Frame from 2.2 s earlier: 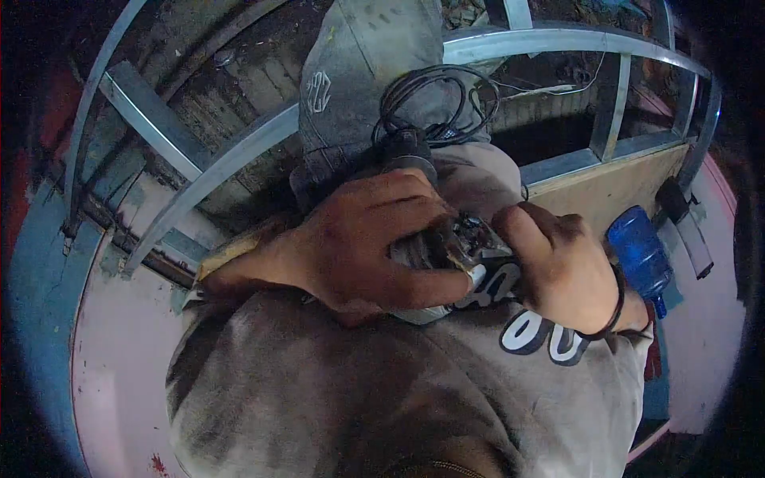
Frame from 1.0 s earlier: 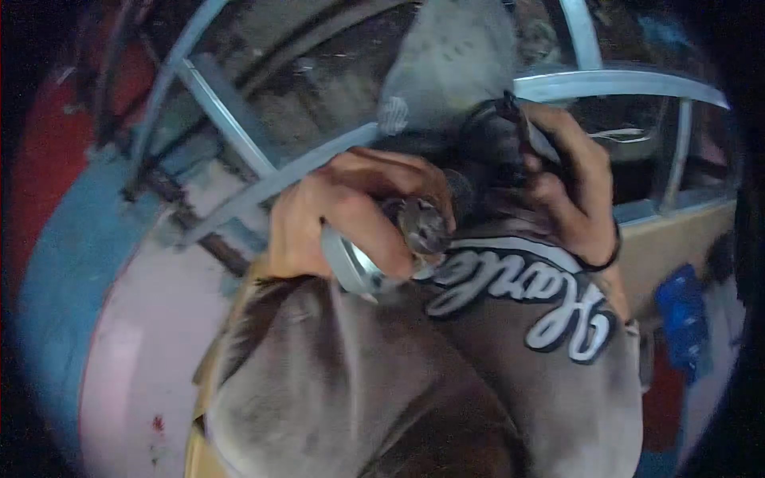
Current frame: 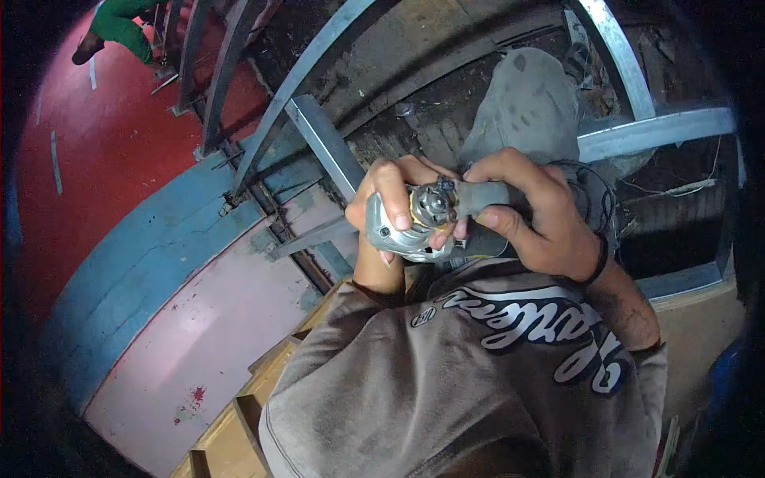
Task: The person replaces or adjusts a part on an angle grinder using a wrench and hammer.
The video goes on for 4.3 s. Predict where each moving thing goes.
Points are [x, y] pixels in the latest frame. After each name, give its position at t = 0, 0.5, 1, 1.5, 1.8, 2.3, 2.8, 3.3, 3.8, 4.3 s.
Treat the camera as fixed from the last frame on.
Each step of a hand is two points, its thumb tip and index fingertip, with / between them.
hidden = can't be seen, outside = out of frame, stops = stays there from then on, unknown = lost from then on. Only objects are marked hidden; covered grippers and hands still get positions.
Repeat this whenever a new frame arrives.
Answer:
angle grinder: [424, 229] [428, 224] [415, 221] [528, 172] [478, 157] [437, 144] [393, 285] [401, 351] [438, 363] [448, 348]
flat metal pin wrench: [480, 195] [480, 178] [457, 166] [564, 102] [498, 90] [470, 89] [460, 256] [457, 332] [482, 360] [496, 342]
left hand: [377, 262]/[400, 225] [376, 255]/[401, 203] [375, 246]/[402, 163] [462, 130]/[518, 53] [416, 122]/[451, 58] [396, 156]/[410, 65] [387, 351]/[393, 218] [400, 393]/[407, 322] [440, 365]/[452, 344] [441, 360]/[458, 331]
right hand: [481, 217]/[481, 182] [477, 198]/[472, 166] [469, 184]/[473, 165] [573, 137]/[575, 110] [518, 104]/[492, 62] [494, 106]/[477, 80] [439, 279]/[450, 230] [436, 351]/[462, 319] [462, 373]/[476, 331] [470, 360]/[498, 329]

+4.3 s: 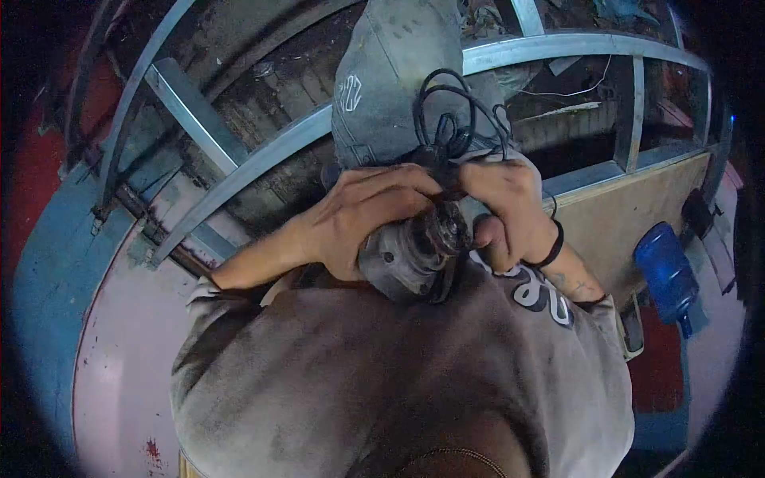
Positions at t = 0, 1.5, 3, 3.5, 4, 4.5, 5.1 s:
angle grinder: [416, 239] [478, 246] [524, 277] [502, 242] [480, 210] [459, 183] [454, 187]
flat metal pin wrench: [471, 209] [557, 285] hidden hidden hidden [554, 257] [549, 250]
left hand: [409, 261]/[425, 211] [475, 306]/[513, 261] [492, 296]/[503, 269] [516, 276]/[516, 251] [519, 302]/[491, 263] [482, 253]/[508, 216] [476, 260]/[504, 220]
right hand: [451, 239]/[466, 197] [574, 345]/[570, 319] [635, 250]/[592, 223] [703, 184]/[646, 99] unknown

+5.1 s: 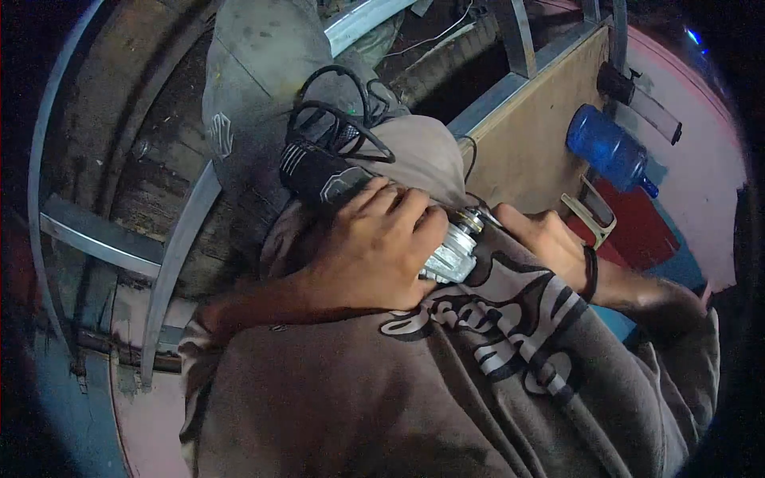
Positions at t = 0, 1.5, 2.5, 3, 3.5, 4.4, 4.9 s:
angle grinder: [371, 209] [325, 285] [350, 292] [351, 288] [349, 268] [278, 230] [272, 241]
flat metal pin wrench: [494, 221] [603, 295] [570, 212] [491, 97] [456, 119] [408, 131] [388, 107]
left hand: [426, 268]/[436, 221] [349, 338]/[345, 234] [372, 347]/[368, 247] [372, 346]/[374, 242] [363, 329]/[360, 226] [265, 291]/[280, 176] [258, 317]/[288, 182]
right hand: [500, 258]/[502, 228] [564, 354]/[510, 273] [454, 248]/[472, 191] [423, 135]/[367, 70] [388, 177]/[344, 139] [318, 236]/[271, 149] [320, 202]/[283, 121]

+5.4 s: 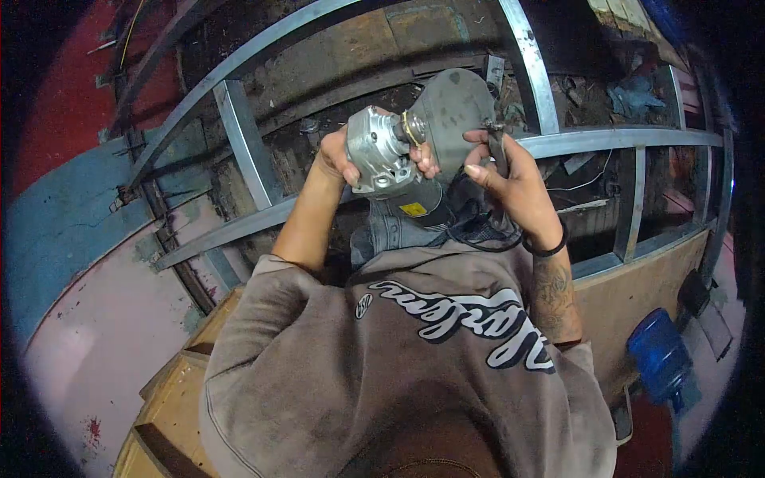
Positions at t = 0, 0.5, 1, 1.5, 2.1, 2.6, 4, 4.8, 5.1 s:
angle grinder: [397, 173] [358, 175] [357, 171] [352, 172] [359, 172] [470, 209] [423, 269] [354, 235] [342, 235]
flat metal pin wrench: [497, 149] [468, 160] [460, 152] [427, 158] [406, 154] [533, 188] [473, 252] [417, 240] [397, 236]
left hand: [344, 181]/[412, 158] [312, 182]/[360, 181] [341, 156]/[353, 178] [311, 181]/[358, 175] [311, 192]/[366, 177] [448, 256]/[492, 199] [430, 308]/[447, 283] [355, 279]/[344, 270] [361, 282]/[353, 284]
right hand: [468, 172]/[470, 141] [443, 182]/[440, 151] [440, 175]/[442, 145] [429, 170]/[421, 148] [420, 179]/[415, 149] [551, 244]/[549, 198] [486, 290]/[483, 247] [415, 258]/[399, 238] [444, 269]/[418, 225]

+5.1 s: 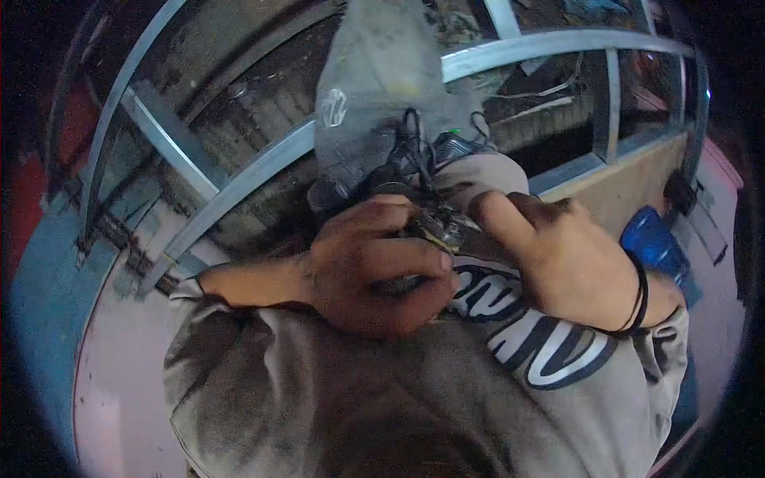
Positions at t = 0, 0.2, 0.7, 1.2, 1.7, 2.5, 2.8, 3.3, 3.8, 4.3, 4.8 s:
angle grinder: [400, 233] [428, 244] [431, 246] [427, 227] [397, 226] [393, 244] [398, 243] [424, 254] [431, 252] [457, 253] [439, 239]
flat metal pin wrench: [464, 215] [482, 231] [494, 246] [496, 226] [468, 227] [423, 229] [438, 224] [493, 256] [494, 165] [537, 274] [524, 259]
left hand: [438, 281]/[448, 297] [454, 280]/[467, 297] [448, 293]/[470, 305] [455, 282]/[478, 288] [421, 289]/[427, 303] [411, 297]/[413, 298] [416, 300]/[418, 301] [440, 295]/[451, 298] [447, 295]/[458, 297] [470, 294]/[486, 291] [467, 286]/[487, 290]
right hand: [524, 243]/[493, 202] [536, 260]/[503, 222] [502, 247]/[493, 225] [509, 222]/[485, 200] [443, 221]/[427, 204] [479, 232]/[443, 209] [492, 235]/[459, 216] [546, 272]/[521, 236] [540, 244]/[529, 203] [571, 295]/[558, 267] [565, 292]/[544, 242]

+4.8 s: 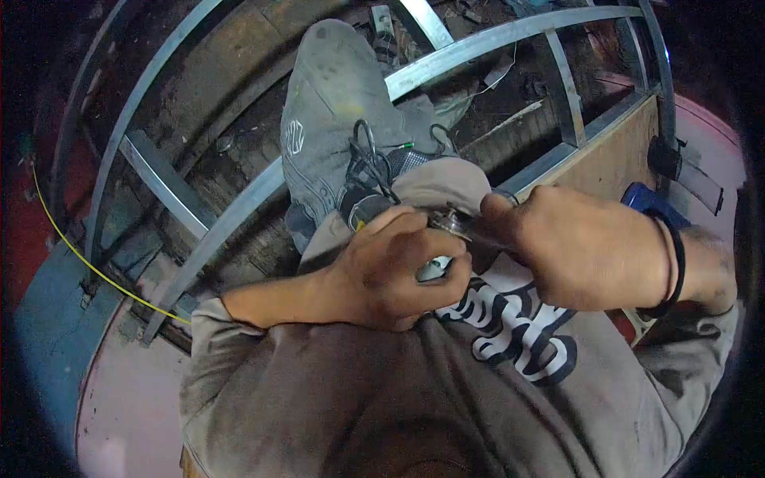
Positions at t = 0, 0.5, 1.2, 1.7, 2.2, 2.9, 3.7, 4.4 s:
angle grinder: [394, 233] [398, 231] [406, 230] [406, 220] [390, 218] [378, 213] stops
flat metal pin wrench: [484, 234] [481, 221] [486, 226] [502, 233] [500, 223] [517, 226] [502, 234] [501, 230]
left hand: [435, 280]/[453, 279] [436, 282]/[458, 278] [452, 280]/[466, 274] [455, 278]/[471, 260] [459, 285]/[470, 266] [451, 286]/[448, 272] [448, 278]/[464, 260] [442, 283]/[464, 265]
right hand: [541, 262]/[503, 213] [550, 235]/[515, 214] [553, 258]/[515, 225] [538, 245]/[519, 212] [518, 260]/[510, 226] [522, 250]/[521, 236] [504, 268]/[510, 241] [515, 265]/[514, 238]

